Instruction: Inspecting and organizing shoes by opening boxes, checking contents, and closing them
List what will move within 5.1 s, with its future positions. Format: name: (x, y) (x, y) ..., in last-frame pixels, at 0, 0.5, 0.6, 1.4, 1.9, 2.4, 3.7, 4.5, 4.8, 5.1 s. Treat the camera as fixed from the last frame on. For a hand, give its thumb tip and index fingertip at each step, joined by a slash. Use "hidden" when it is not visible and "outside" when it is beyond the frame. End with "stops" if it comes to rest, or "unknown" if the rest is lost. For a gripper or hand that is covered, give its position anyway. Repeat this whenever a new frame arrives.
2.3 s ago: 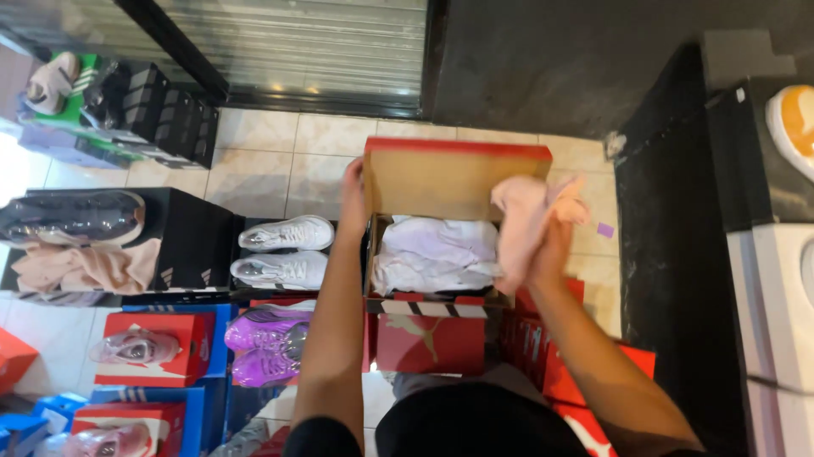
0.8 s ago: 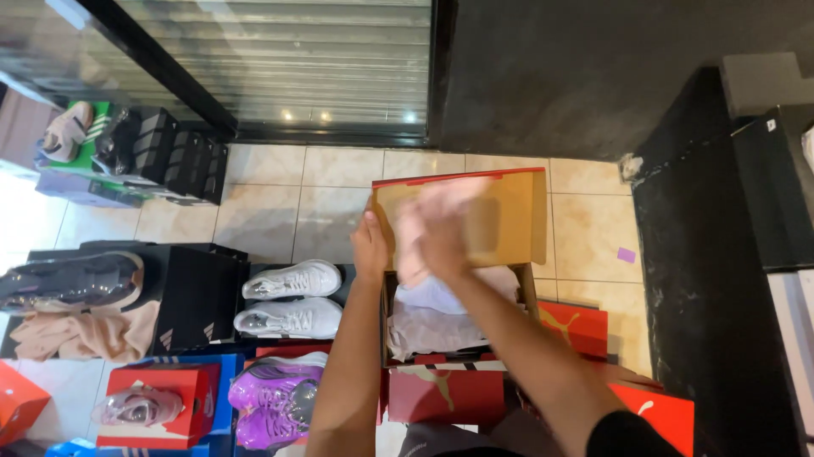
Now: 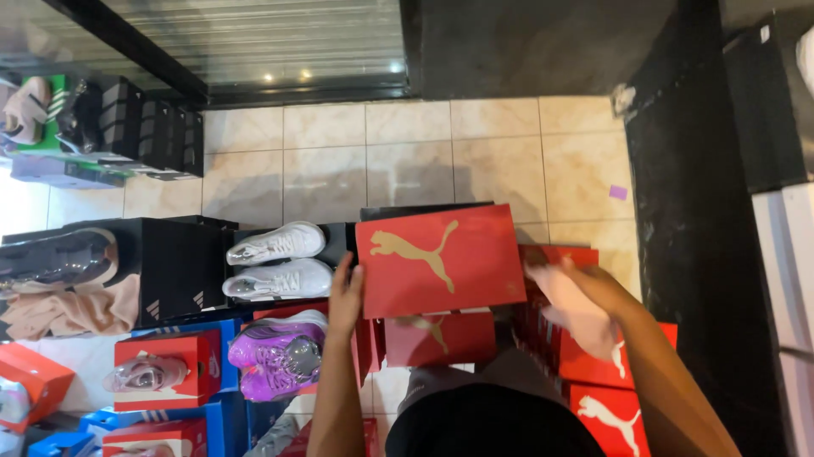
pink cloth: (575, 308) (558, 288) (595, 284) (642, 330) (634, 349) (623, 345) (518, 377) (562, 449) (575, 425) (563, 332)
red Puma shoebox: (440, 260) (454, 242) (487, 233) (581, 278) (574, 298) (572, 302) (578, 282) stops
red Puma shoebox: (439, 338) (439, 338) (439, 338) hidden hidden hidden (452, 363) (444, 399) (448, 404) (450, 326)
left hand: (361, 266)/(351, 254) (396, 249)/(381, 243) (425, 242)/(407, 233) (528, 249)/(514, 262) (553, 297)/(536, 289) (547, 306)/(524, 301) (422, 368)/(407, 363) (396, 410)/(380, 403) (388, 402)/(366, 394) (386, 321)/(373, 323)
right hand: (555, 264)/(561, 278) (524, 250)/(537, 257) (559, 243)/(569, 254) (621, 309)/(624, 304) (613, 325)/(620, 322) (611, 325)/(620, 326) (514, 358)/(514, 354) (531, 407)/(546, 405) (542, 377)/(555, 378) (526, 288)/(544, 289)

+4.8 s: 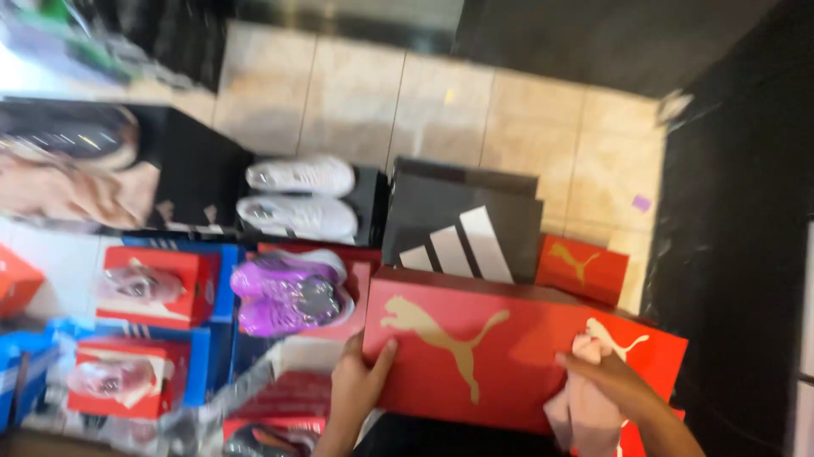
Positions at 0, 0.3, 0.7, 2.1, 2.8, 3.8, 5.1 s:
pink cloth: (585, 404) (596, 310) (567, 294) (478, 211) (460, 233) (433, 238) (564, 327)
red Puma shoebox: (473, 355) (487, 273) (476, 254) (467, 258) (478, 254) (478, 258) (486, 249)
left hand: (399, 343)/(372, 333) (415, 259)/(394, 262) (405, 239)/(381, 237) (398, 236)/(372, 226) (387, 231)/(386, 219) (390, 230)/(383, 219) (406, 225)/(388, 198)
right hand: (561, 351)/(570, 356) (572, 255)/(583, 264) (541, 245)/(566, 248) (446, 210)/(447, 196) (449, 279)/(441, 255) (432, 274)/(424, 249) (574, 299)/(578, 306)

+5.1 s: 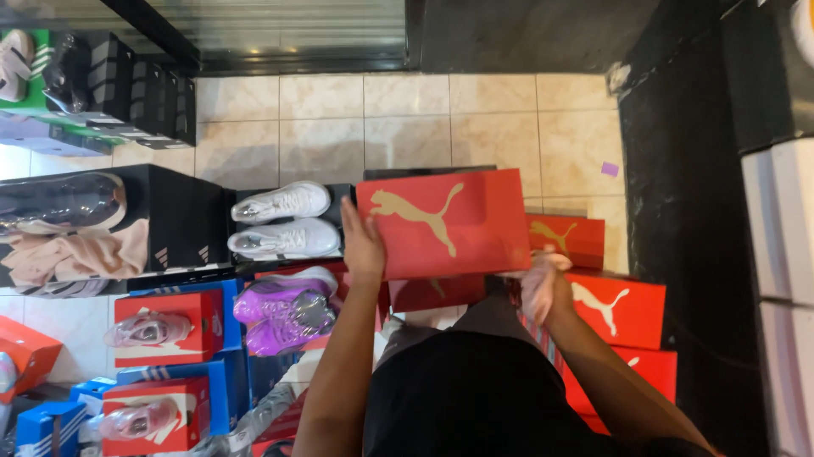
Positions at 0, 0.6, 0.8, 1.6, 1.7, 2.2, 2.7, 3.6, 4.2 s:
pink cloth: (539, 286) (427, 270) (458, 262) (453, 314) (458, 312) (359, 247) (371, 268) (377, 275) (350, 209)
red Puma shoebox: (443, 225) (451, 214) (448, 212) (434, 225) (434, 225) (437, 225) (439, 225) (426, 209) (409, 209)
left hand: (371, 219)/(351, 199) (415, 226)/(418, 202) (412, 225)/(417, 201) (416, 264)/(413, 235) (438, 308)/(434, 273) (365, 254)/(357, 250) (351, 268)/(357, 267) (404, 264)/(401, 262) (369, 186)/(352, 191)
right hand: (542, 259)/(547, 264) (427, 273)/(425, 267) (500, 255)/(473, 248) (428, 274)/(433, 296) (412, 272)/(403, 271) (459, 222)/(470, 185) (457, 224)/(471, 185) (456, 229)/(457, 190) (506, 119)/(476, 124)

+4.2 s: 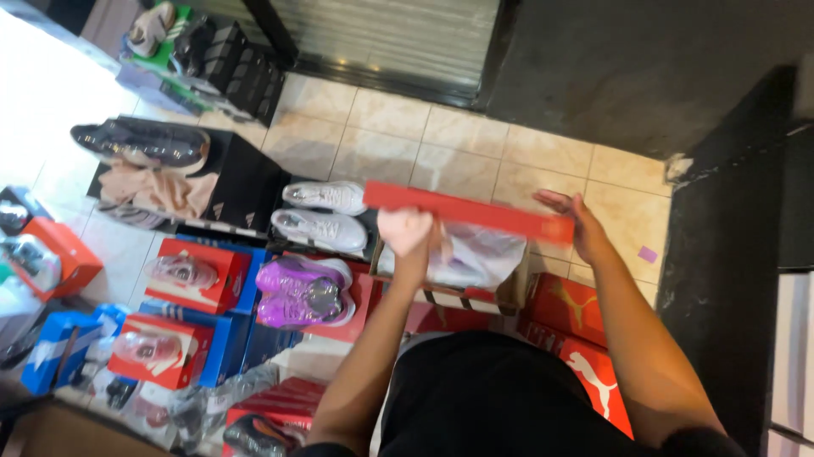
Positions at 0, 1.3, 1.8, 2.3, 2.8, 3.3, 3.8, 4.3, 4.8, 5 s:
pink cloth: (404, 228) (511, 198) (515, 181) (522, 193) (497, 194) (415, 194) (458, 159) (421, 198) (335, 263) (339, 281)
red Puma shoebox: (458, 248) (459, 231) (447, 238) (446, 243) (445, 234) (449, 239) (450, 237) (456, 242) (453, 274) (443, 276)
left hand: (428, 214)/(412, 213) (503, 199)/(508, 189) (517, 189)/(518, 165) (527, 207)/(537, 181) (497, 210)/(491, 177) (438, 195)/(418, 173) (468, 166)/(466, 141) (402, 192)/(402, 171) (332, 201)/(344, 227) (367, 243)/(366, 250)
right hand: (571, 197)/(541, 191) (514, 219)/(516, 200) (515, 232)/(518, 228) (516, 231)/(515, 226) (517, 231)/(516, 225) (517, 231)/(516, 229) (517, 233)/(516, 230) (523, 232)/(531, 231) (565, 269)/(546, 261) (514, 271)/(530, 264)

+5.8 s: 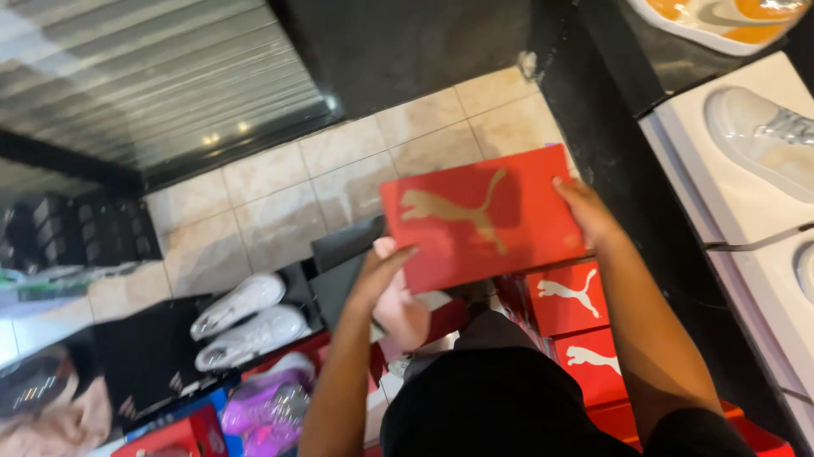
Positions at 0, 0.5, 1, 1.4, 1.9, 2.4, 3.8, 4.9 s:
pink cloth: (399, 305) (487, 289) (507, 314) (510, 331) (557, 263) (511, 317) (533, 328) (554, 196)
red Puma shoebox: (483, 218) (588, 204) (578, 220) (573, 236) (593, 172) stops
red Puma shoebox: hidden hidden hidden hidden hidden (481, 332) (478, 325) (444, 219)
left hand: (420, 248)/(409, 241) (517, 255)/(500, 247) (531, 293)/(519, 276) (529, 308)/(520, 295) (523, 251)/(523, 258) (455, 335)/(441, 339) (451, 336)/(429, 342) (395, 245)/(360, 255)
right hand: (547, 176)/(559, 179) (616, 216)/(619, 213) (606, 242)/(611, 239) (608, 253)/(621, 237) (537, 240)/(538, 231) (508, 293)/(511, 306) (530, 300)/(512, 312) (529, 206)/(533, 213)

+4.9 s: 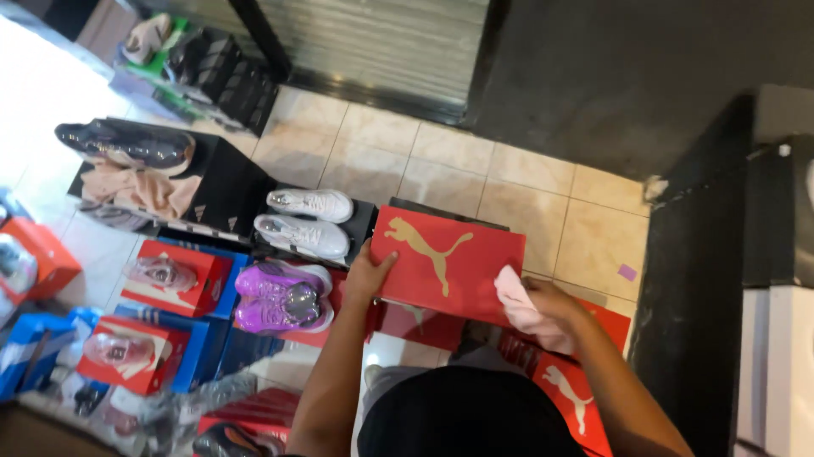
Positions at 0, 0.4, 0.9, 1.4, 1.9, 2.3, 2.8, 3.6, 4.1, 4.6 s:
pink cloth: (528, 308) (449, 263) (439, 232) (422, 231) (496, 249) (392, 235) (434, 238) (499, 307) (513, 301) (528, 339)
red Puma shoebox: (446, 264) (447, 264) (452, 266) (450, 271) (449, 268) (456, 279) (456, 270) (457, 273) (455, 271) (455, 258)
left hand: (398, 253)/(371, 240) (377, 245)/(373, 237) (378, 248)/(381, 242) (396, 253)/(377, 240) (392, 254)/(374, 242) (390, 257)/(380, 247) (383, 247)/(384, 240) (390, 246)/(390, 238) (401, 250)/(386, 236) (401, 239)/(388, 224)
right hand: (504, 300)/(506, 309) (426, 269)/(424, 239) (421, 236)/(417, 214) (418, 225)/(439, 231) (486, 253)/(497, 246) (392, 238)/(392, 211) (426, 244)/(424, 215) (468, 309)/(477, 279) (506, 295)/(538, 289) (539, 333)/(542, 343)

